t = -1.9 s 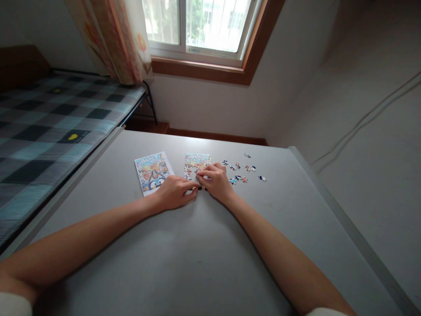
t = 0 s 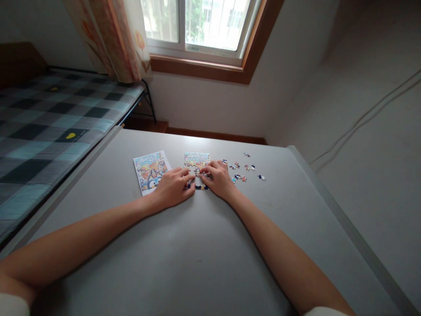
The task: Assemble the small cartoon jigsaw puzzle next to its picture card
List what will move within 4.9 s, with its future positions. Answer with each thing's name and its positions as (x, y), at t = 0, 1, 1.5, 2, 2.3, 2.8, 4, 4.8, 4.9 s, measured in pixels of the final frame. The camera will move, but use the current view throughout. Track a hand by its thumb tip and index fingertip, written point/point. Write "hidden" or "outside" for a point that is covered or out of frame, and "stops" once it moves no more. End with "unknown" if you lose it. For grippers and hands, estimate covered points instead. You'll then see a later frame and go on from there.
right hand: (200, 176)/(200, 174) (201, 174)/(199, 177) (201, 175)/(198, 177) (200, 176)/(195, 176) (199, 175)/(197, 176) (207, 171)/(200, 171) (213, 170)/(202, 171) stops

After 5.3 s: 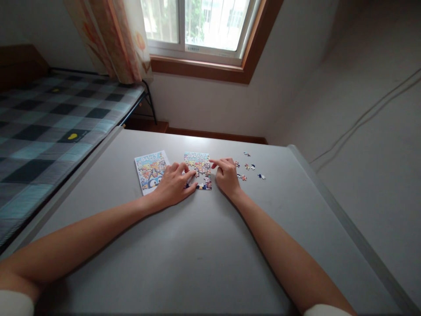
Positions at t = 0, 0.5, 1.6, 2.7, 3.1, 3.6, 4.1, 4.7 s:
left hand: (196, 184)/(197, 174) (200, 188)/(206, 174) (201, 191)/(210, 184) (201, 199)/(210, 183) (202, 200)/(210, 184) (202, 201)/(212, 183) (202, 200)/(211, 183) (200, 189)/(203, 174)
right hand: (219, 167)/(206, 164) (215, 169)/(205, 170) (220, 168)/(208, 165) (216, 172)/(207, 177) (216, 172)/(206, 176) (218, 170)/(207, 172) stops

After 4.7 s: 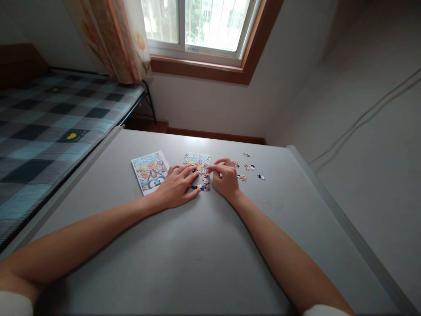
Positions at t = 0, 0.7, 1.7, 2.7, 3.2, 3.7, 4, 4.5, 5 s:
left hand: (200, 190)/(203, 174) (199, 189)/(203, 172) (200, 189)/(203, 171) (195, 176)/(196, 161) (193, 175)/(194, 159) (186, 172)/(192, 164) (187, 172)/(192, 163) (187, 173)/(193, 164) (193, 182)/(198, 176)
right hand: (216, 170)/(206, 171) (212, 170)/(204, 167) (205, 169)/(205, 160) (201, 171)/(201, 160) (200, 172)/(200, 160) (210, 170)/(203, 160) (208, 171)/(202, 163) stops

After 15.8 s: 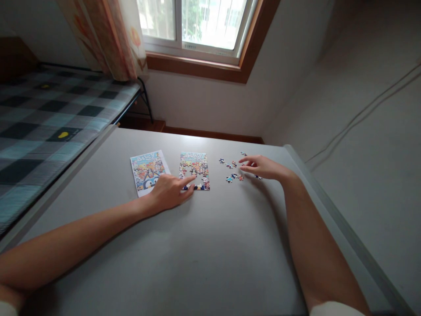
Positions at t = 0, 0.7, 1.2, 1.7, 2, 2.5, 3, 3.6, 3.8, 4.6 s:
left hand: (192, 185)/(195, 178) (194, 187)/(195, 185) (193, 187)/(194, 187) (193, 189)/(197, 188) stops
right hand: (240, 168)/(238, 164) (243, 163)/(241, 160) (250, 161)/(247, 158) (246, 167)/(244, 163) (243, 167)/(247, 168) (246, 169)/(247, 168) (244, 168)/(246, 169) (243, 169)/(246, 168) (244, 168)/(246, 168) (240, 165)/(241, 165)

